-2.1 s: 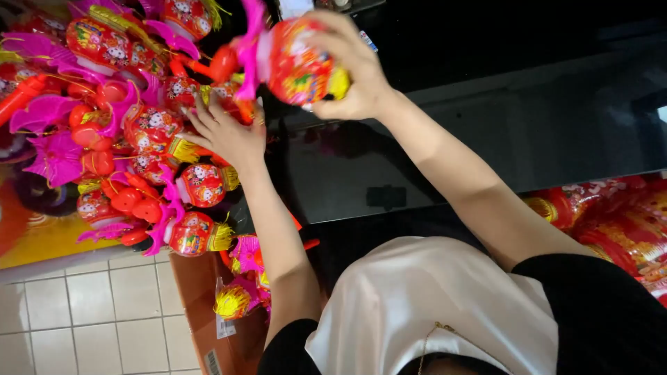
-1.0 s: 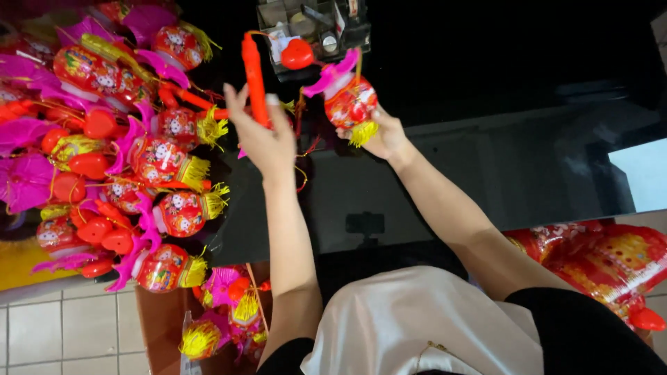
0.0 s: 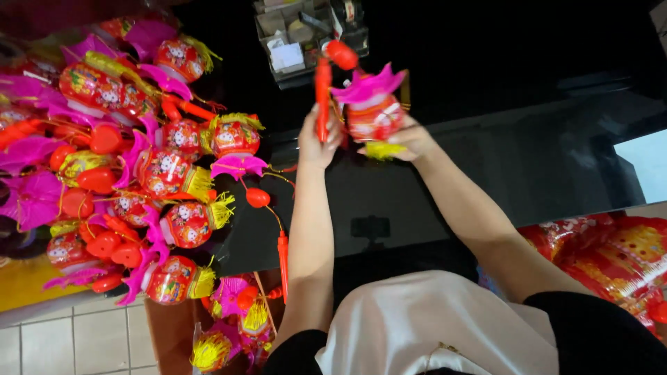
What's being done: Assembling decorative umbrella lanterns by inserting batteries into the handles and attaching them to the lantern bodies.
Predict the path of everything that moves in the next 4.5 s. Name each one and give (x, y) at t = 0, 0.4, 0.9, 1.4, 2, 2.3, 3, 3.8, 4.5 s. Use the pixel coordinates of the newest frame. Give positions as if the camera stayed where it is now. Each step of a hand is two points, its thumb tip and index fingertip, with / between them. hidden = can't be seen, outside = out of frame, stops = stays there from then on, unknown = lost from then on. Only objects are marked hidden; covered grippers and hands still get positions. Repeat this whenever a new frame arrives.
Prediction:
red lantern with pink roof and yellow tassel: (374, 115) (352, 111) (356, 106) (352, 108) (344, 110) (339, 106) (331, 105) (338, 107) (359, 121)
red plastic lantern handle: (323, 99) (299, 110) (313, 106) (306, 104) (298, 106) (293, 107) (289, 111) (295, 109) (308, 112)
left hand: (314, 103)/(326, 124) (318, 114)/(318, 110) (367, 126)/(341, 103) (351, 121)/(332, 102) (342, 122)/(323, 100) (339, 118)/(319, 99) (321, 115)/(312, 103) (330, 120)/(320, 106) (321, 118)/(333, 106)
right hand: (386, 145)/(369, 108) (356, 141)/(355, 100) (357, 135)/(369, 89) (357, 136)/(354, 112) (346, 133)/(348, 116) (350, 117)/(343, 113) (357, 121)/(361, 148) (343, 143)/(343, 121) (377, 123)/(359, 106)

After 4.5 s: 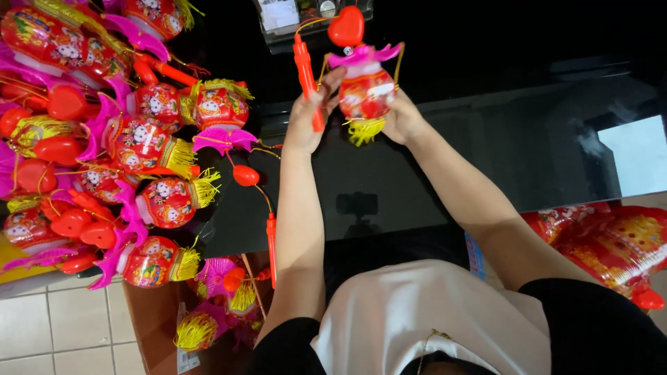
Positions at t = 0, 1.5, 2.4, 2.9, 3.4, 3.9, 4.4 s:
red lantern with pink roof and yellow tassel: (366, 94) (378, 101) (295, 114) (266, 117) stops
red plastic lantern handle: (307, 81) (314, 98) (350, 93) stops
left hand: (322, 89)/(335, 76) (324, 90)/(320, 75) (362, 93)/(367, 82) (322, 82)/(326, 63) (320, 83)/(321, 77) (316, 76)/(316, 84) (317, 76)/(316, 82)
right hand: (383, 98)/(363, 78) (376, 152)/(396, 109) (381, 94)/(369, 77) (374, 83)/(370, 89) (356, 104)/(358, 94) (361, 100)/(366, 86) (364, 98)/(368, 85)

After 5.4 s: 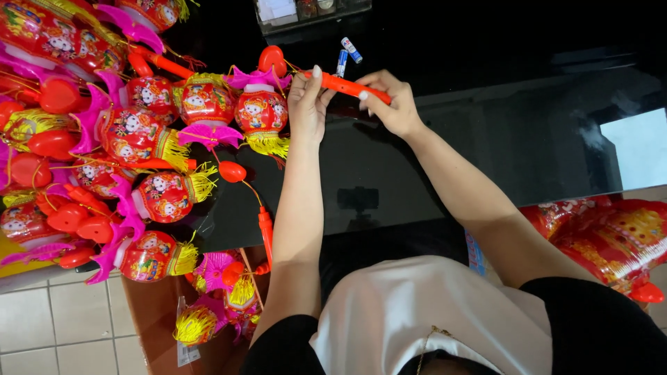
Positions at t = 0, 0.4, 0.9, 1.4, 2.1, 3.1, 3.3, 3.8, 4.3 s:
red plastic lantern handle: (352, 89) (360, 83) (343, 82) (319, 78) (320, 82) (333, 81) (330, 81) (334, 87) (334, 90)
blue and white battery: (342, 63) (342, 63) (342, 63) (342, 63) (341, 73) (381, 25) (388, 15) (366, 41) (351, 50)
blue and white battery: (351, 50) (351, 50) (351, 50) hidden hidden (388, 56) (395, 49) (389, 49) (382, 48)
left hand: (316, 69)/(316, 77) (306, 65)/(308, 76) (338, 80)/(328, 82) (313, 70)/(307, 77) (321, 68)/(315, 81) (335, 80)/(314, 86) (330, 81)/(313, 89) (335, 87)/(314, 94) (335, 90)/(313, 94)
right hand: (361, 95)/(358, 85) (365, 90)/(362, 78) (350, 98)/(347, 73) (340, 60)/(346, 20) (333, 86)/(342, 63) (382, 27)/(376, 23) (388, 18)/(390, 16) (362, 39)/(354, 42) (352, 55)/(356, 50)

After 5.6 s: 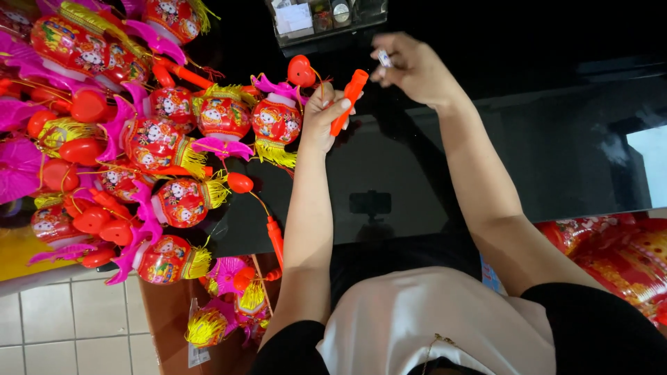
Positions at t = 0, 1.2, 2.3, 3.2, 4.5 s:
red plastic lantern handle: (348, 102) (350, 104) (374, 98) stops
blue and white battery: (385, 59) (363, 69) hidden hidden hidden
left hand: (349, 102)/(328, 107) (354, 102)/(329, 106) (353, 80)/(355, 74) (365, 87)/(359, 74) (365, 91)/(357, 72)
right hand: (381, 69)/(374, 44) (360, 65)/(362, 60) (373, 106)/(375, 86) (373, 110)/(374, 98) (377, 106)/(376, 92)

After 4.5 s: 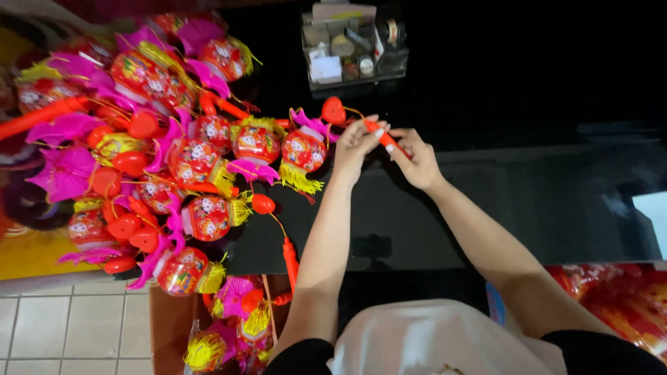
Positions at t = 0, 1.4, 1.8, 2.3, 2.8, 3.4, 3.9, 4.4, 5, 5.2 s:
red lantern with pink roof and yellow tassel: (303, 149) (303, 149) (303, 149) (303, 149) (303, 149) (303, 149) (325, 138) (366, 143) (378, 154) (369, 140)
red plastic lantern handle: (388, 141) (389, 143) (394, 151) (386, 141) (385, 142) (390, 145) (407, 133) (413, 127) (417, 126) (407, 129)
left hand: (382, 132)/(376, 116) (383, 130)/(380, 117) (380, 130)/(383, 114) (386, 134)/(380, 120) (384, 133)/(379, 119) (389, 137)/(394, 122) (362, 130)/(356, 125) (375, 143)/(360, 130) (369, 174)/(380, 140) (358, 148)/(368, 135)
right hand: (392, 146)/(391, 133) (387, 153)/(391, 147) (399, 137)/(383, 153) (386, 149)/(383, 147) (388, 149)/(384, 146) (395, 139)/(386, 157) (411, 127)/(398, 140) (418, 125)/(402, 134) (427, 118)/(405, 135) (415, 121)/(393, 125)

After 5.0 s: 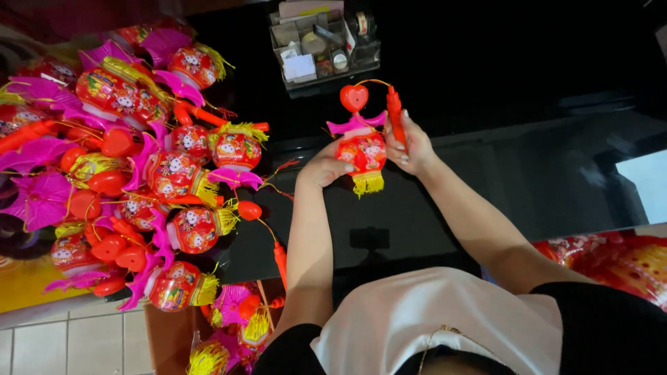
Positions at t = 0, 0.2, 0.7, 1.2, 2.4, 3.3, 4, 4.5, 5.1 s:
red lantern with pink roof and yellow tassel: (362, 151) (352, 138) (354, 137) (351, 141) (365, 150) (361, 182) (293, 159) stops
red plastic lantern handle: (397, 119) (388, 122) (389, 120) (386, 130) (406, 127) (401, 167) (395, 137) (391, 133) (378, 126)
left hand: (355, 172)/(362, 136) (341, 146)/(350, 132) (340, 142)/(352, 133) (338, 148)/(347, 131) (377, 184)/(372, 155) (375, 214)/(355, 187) (377, 121)/(358, 116) (380, 125)/(385, 111) (360, 118)/(358, 110)
right hand: (407, 110)/(387, 129) (395, 114)/(374, 120) (394, 111)/(383, 130) (391, 117)/(375, 133) (397, 142)/(393, 137) (398, 183)/(397, 169) (393, 125)/(379, 126) (388, 124)/(383, 132) (381, 134)/(381, 127)

